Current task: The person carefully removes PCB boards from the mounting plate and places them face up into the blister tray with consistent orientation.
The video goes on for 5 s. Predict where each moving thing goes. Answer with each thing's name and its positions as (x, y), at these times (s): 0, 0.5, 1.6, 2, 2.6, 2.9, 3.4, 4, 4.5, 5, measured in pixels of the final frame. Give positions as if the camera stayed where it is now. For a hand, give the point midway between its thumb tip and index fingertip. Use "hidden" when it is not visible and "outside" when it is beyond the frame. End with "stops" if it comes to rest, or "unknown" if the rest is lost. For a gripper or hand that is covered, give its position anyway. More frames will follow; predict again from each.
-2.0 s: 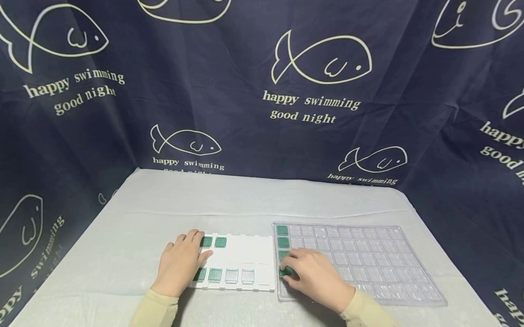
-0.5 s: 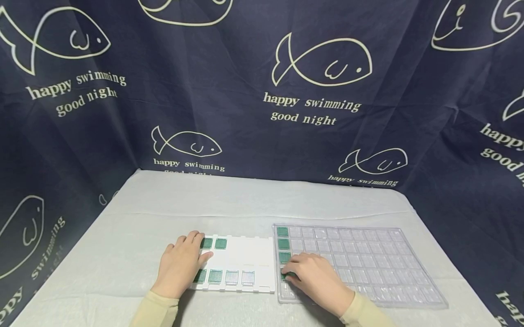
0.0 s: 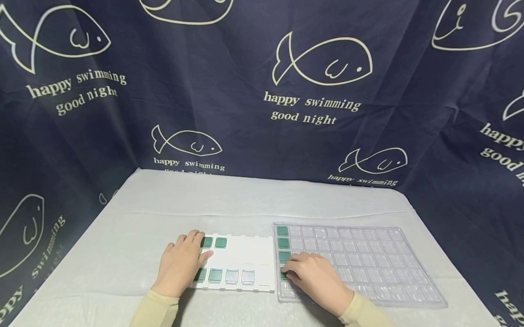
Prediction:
right hand: (291, 276) (291, 278) (292, 277) (292, 277) (287, 273) (271, 274) (252, 283) stops

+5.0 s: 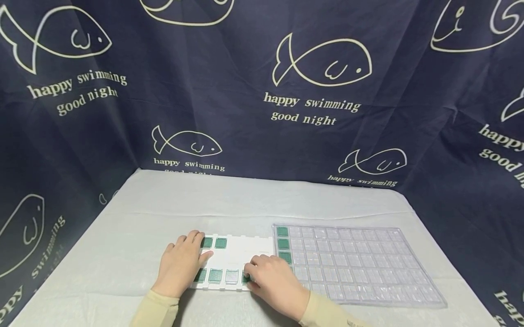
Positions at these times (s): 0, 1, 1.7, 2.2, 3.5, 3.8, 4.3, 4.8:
small green square PCB: (248, 277) (260, 276) (286, 278) (291, 288) stops
right hand: (253, 281) (264, 282) (291, 283) (295, 294) (293, 295) stops

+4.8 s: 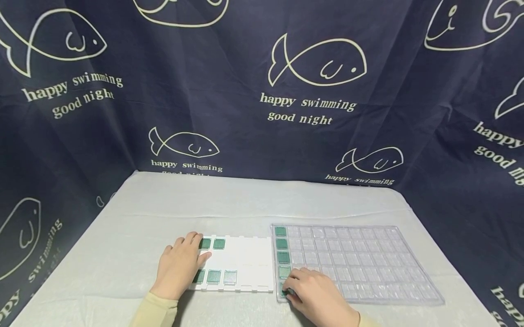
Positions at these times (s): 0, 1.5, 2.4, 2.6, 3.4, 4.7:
small green square PCB: (230, 277) (230, 277) (229, 277) (229, 277) (229, 276) (246, 264)
right hand: (290, 296) (247, 275) (235, 281) (234, 282) (234, 282) (253, 266)

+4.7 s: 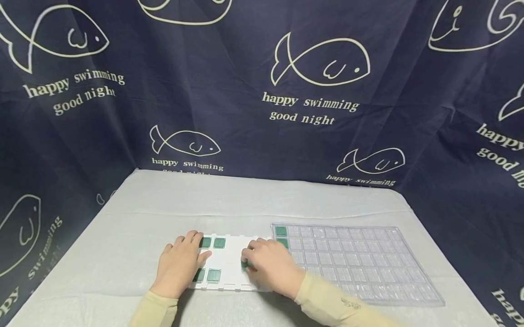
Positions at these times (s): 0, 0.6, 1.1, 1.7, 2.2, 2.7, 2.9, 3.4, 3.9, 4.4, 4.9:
small green square PCB: (246, 263) (289, 230) stops
right hand: (253, 266) (291, 234) (300, 235) (299, 234) (298, 234) (299, 232) (298, 232) (299, 232) (295, 231) (275, 229) (242, 233)

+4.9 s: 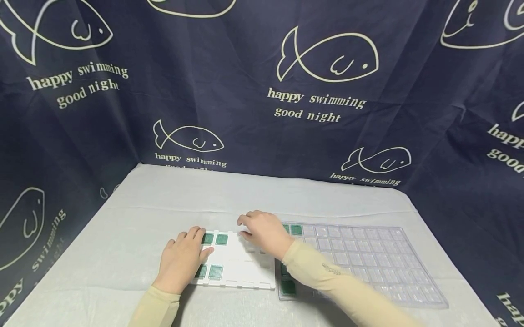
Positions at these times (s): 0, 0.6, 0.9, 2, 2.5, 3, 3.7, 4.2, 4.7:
small green square PCB: (221, 239) (221, 239) (221, 239) (222, 239) (224, 238) (242, 236) (289, 237) (302, 243) (301, 242)
right hand: (244, 231) (226, 242) (225, 243) (227, 242) (230, 241) (247, 240) (294, 240) (304, 247) (303, 246)

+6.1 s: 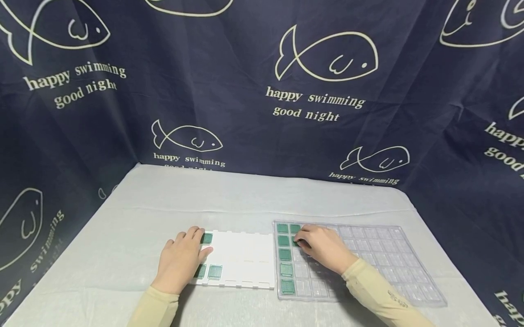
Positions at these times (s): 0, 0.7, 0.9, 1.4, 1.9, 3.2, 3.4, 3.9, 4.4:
right hand: (303, 244) (286, 241) (271, 242) (232, 261) (221, 272) (220, 275) (221, 275) (223, 274) (231, 271)

